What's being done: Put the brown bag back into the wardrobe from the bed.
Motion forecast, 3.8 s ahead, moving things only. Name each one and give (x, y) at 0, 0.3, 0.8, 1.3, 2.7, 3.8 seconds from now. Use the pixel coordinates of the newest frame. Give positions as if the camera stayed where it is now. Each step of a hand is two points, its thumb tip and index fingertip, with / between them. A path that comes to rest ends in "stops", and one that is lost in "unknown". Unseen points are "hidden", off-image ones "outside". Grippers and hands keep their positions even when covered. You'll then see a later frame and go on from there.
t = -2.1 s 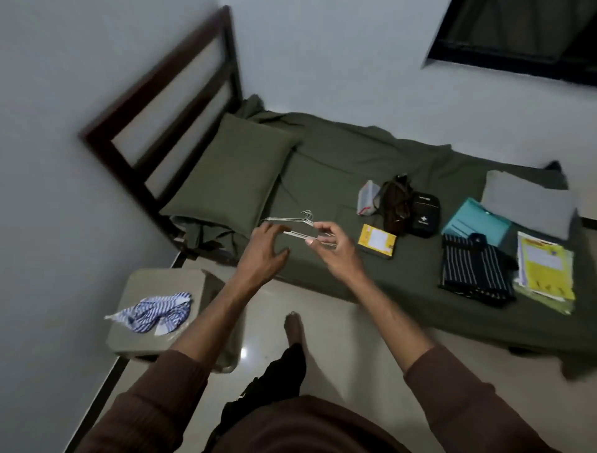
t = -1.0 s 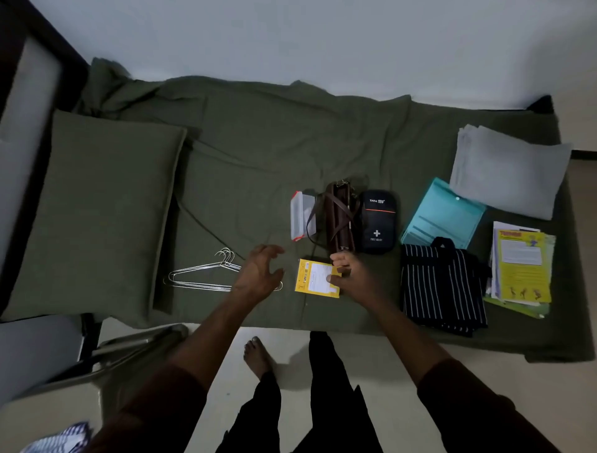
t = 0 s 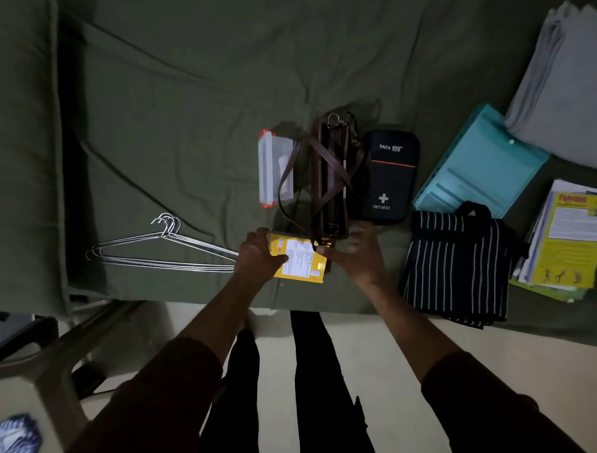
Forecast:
brown leather handbag: (333, 177) (333, 177) (332, 167) (332, 170) outside outside
left hand: (285, 261)/(267, 236) (285, 259)/(265, 231) (281, 226)/(266, 207) (287, 214)/(262, 187) outside outside
right hand: (318, 254)/(349, 230) (313, 253)/(351, 226) (308, 217)/(349, 179) (322, 225)/(348, 200) outside outside

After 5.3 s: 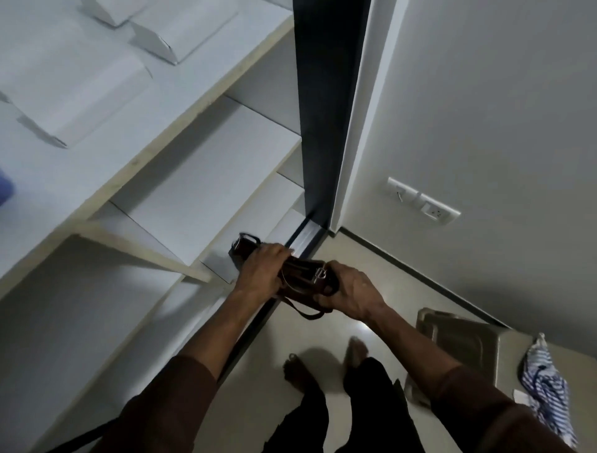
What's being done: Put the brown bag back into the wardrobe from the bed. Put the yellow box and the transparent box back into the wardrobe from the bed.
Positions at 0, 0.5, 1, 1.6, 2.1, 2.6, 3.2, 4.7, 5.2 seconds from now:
brown leather handbag: (287, 274) (270, 221) (254, 217) (249, 217) stops
left hand: (278, 281)/(292, 250) (262, 252)/(254, 232) (251, 257)/(237, 241) (255, 272)/(242, 254) (302, 318)/(294, 291) outside/(478, 412) outside outside outside
right hand: (318, 298)/(322, 273) (280, 233)/(290, 224) (253, 222)/(264, 212) (277, 258)/(287, 242) (321, 311)/(336, 296) outside outside outside outside

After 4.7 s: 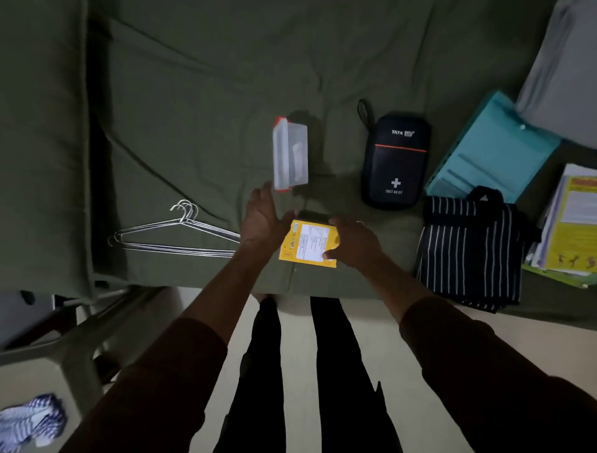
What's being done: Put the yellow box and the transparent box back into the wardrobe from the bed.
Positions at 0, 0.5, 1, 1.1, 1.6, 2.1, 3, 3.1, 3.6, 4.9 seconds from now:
yellow box with white label: (310, 243) (311, 256) (327, 200) (316, 187) (103, 234) outside outside outside outside outside
transparent box with red clips: (290, 154) (292, 150) (261, 180) (247, 189) outside outside outside outside outside outside
left hand: (297, 209)/(267, 182) (322, 182)/(275, 143) (286, 207)/(247, 184) (280, 218)/(236, 193) outside outside outside outside outside outside
right hand: (324, 260)/(332, 225) (323, 268)/(330, 237) (326, 220)/(344, 208) (314, 212)/(335, 202) (105, 319)/(118, 276) outside outside outside outside outside

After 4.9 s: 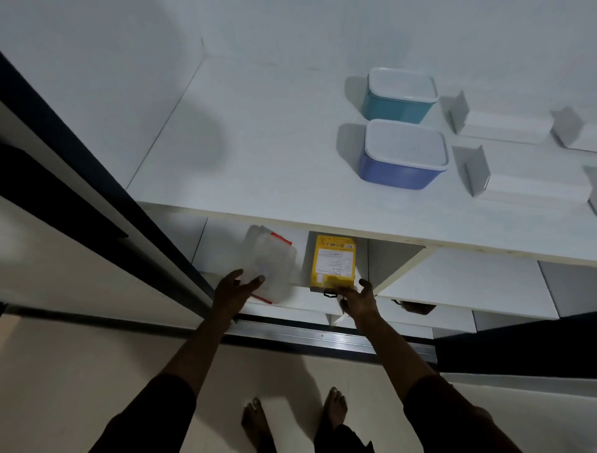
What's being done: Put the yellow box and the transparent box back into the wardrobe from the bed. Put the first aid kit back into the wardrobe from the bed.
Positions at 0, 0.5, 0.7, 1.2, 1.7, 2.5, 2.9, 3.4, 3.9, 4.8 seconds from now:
yellow box with white label: (334, 262) (336, 265) (335, 264) (331, 258) (331, 252) (333, 245) stops
transparent box with red clips: (268, 265) (269, 253) (266, 249) (263, 247) (260, 244) (261, 233) stops
left hand: (263, 279)/(243, 270) (262, 299)/(266, 262) (265, 289)/(265, 255) (260, 286)/(264, 249) (263, 279)/(265, 241) (291, 382)/(298, 344) outside outside unknown
right hand: (337, 292)/(354, 281) (332, 304)/(340, 281) (341, 294)/(341, 276) (309, 279)/(337, 262) (325, 272)/(339, 250) (342, 420)/(361, 404) outside unknown

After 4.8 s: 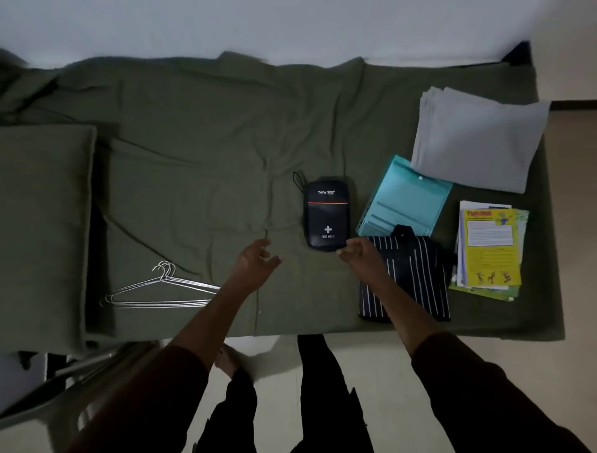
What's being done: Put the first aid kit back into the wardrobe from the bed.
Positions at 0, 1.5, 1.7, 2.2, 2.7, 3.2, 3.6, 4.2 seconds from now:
black first aid kit: (327, 215) (169, 362) outside outside outside outside hidden hidden
left hand: (281, 259)/(268, 246) (138, 415)/(136, 387) outside outside outside outside unknown
right hand: (337, 254)/(347, 247) (192, 395)/(192, 362) outside outside outside outside unknown

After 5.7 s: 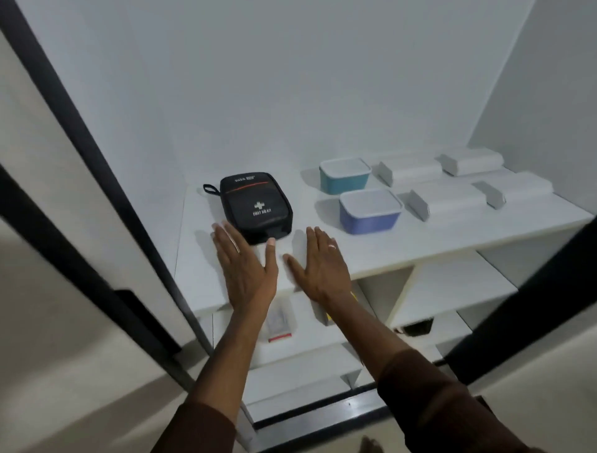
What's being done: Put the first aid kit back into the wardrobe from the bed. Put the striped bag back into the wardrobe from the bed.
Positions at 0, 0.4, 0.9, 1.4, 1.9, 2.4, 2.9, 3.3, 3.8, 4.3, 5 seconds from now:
left hand: (272, 244)/(229, 228) (326, 376)/(331, 330) outside unknown
right hand: (289, 256)/(312, 231) (332, 370)/(341, 332) outside unknown

